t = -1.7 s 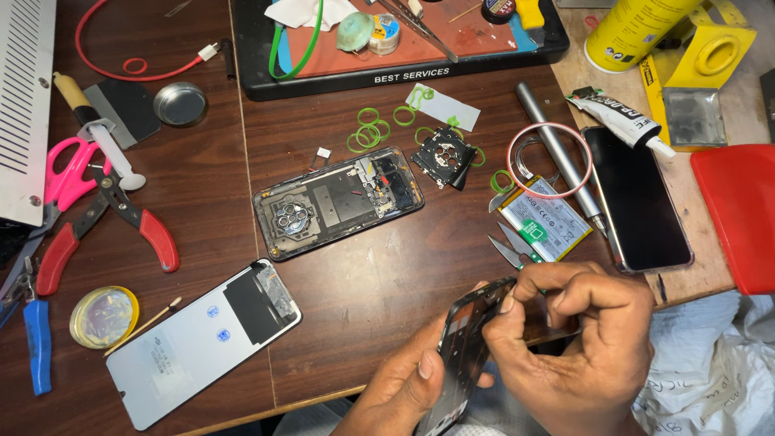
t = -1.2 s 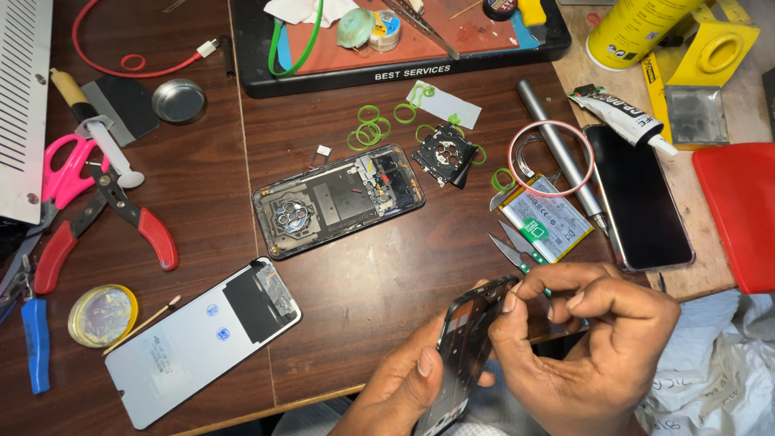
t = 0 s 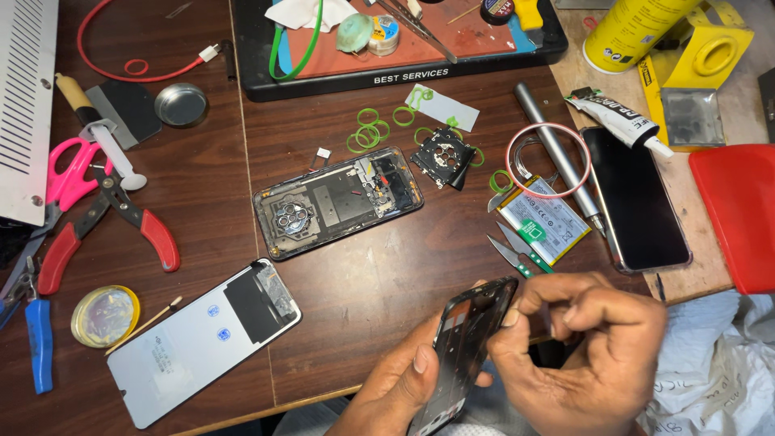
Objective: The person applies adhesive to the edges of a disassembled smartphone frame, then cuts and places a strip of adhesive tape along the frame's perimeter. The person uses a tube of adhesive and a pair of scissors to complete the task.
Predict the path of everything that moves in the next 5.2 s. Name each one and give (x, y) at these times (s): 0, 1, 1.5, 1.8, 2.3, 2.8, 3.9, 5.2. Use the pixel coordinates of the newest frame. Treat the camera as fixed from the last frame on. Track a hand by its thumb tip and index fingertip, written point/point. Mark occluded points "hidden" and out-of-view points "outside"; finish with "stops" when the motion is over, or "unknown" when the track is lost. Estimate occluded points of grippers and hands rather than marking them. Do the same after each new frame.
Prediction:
black smartphone frame: (461, 356) (464, 360) (464, 358) (463, 357) (464, 358) (468, 358) (461, 357) (443, 350)
left hand: (422, 347)/(478, 303) (433, 357)/(484, 303) (432, 354)/(484, 306) (430, 347)/(479, 303) (434, 351)/(481, 302) (434, 360)/(488, 302) (432, 346)/(479, 302) (392, 314)/(465, 295)
right hand: (507, 309)/(582, 309) (511, 301)/(595, 303) (506, 304)/(580, 307) (514, 303)/(598, 310) (509, 302)/(597, 302) (512, 303)/(594, 305) (512, 303)/(600, 304) (484, 328)/(548, 341)

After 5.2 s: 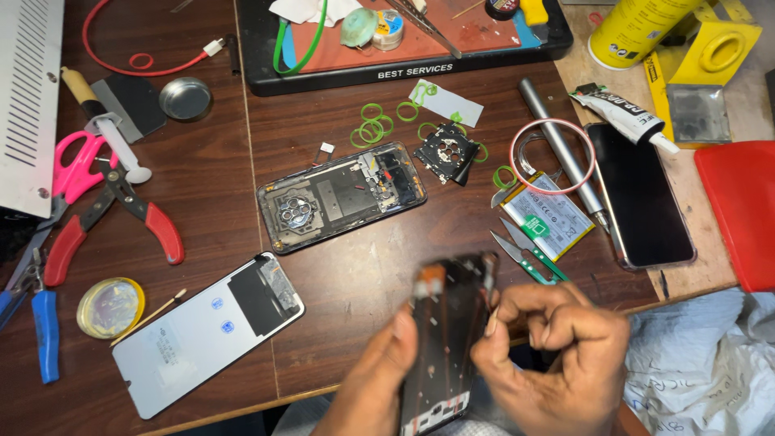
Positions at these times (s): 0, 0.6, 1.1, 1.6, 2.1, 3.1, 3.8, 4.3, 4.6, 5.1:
black smartphone frame: (444, 345) (358, 270) (411, 322) (430, 344) stops
left hand: (393, 308)/(467, 291) (274, 243)/(369, 205) (339, 287)/(430, 254) (383, 315)/(437, 263) (385, 314)/(438, 265) (388, 312)/(441, 272) (386, 307)/(442, 275) (389, 314)/(439, 265) (381, 309)/(443, 285) (384, 310)/(437, 270)
right hand: (485, 324)/(549, 337) (600, 356)/(610, 357) (522, 306)/(544, 308) (434, 291)/(501, 286) (433, 285)/(493, 290) (426, 288)/(475, 306) (425, 286)/(463, 307) (421, 292)/(462, 310) (414, 290)/(453, 310) (416, 297)/(453, 309)

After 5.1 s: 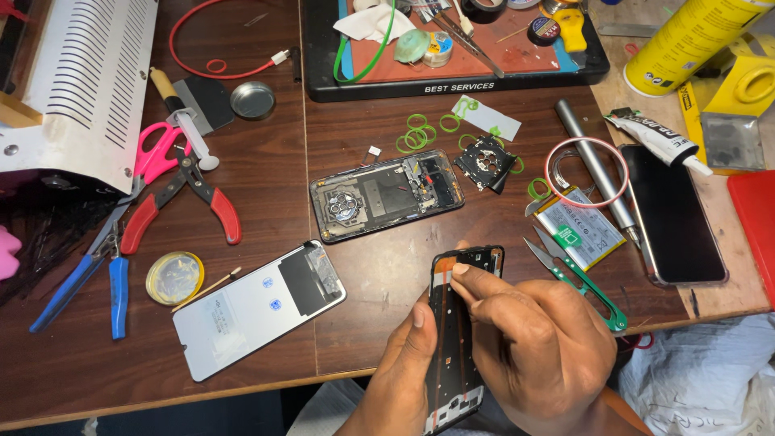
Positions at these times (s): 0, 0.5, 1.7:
left hand: (416, 301)/(465, 272) (413, 301)/(468, 289) (421, 306)/(467, 272)

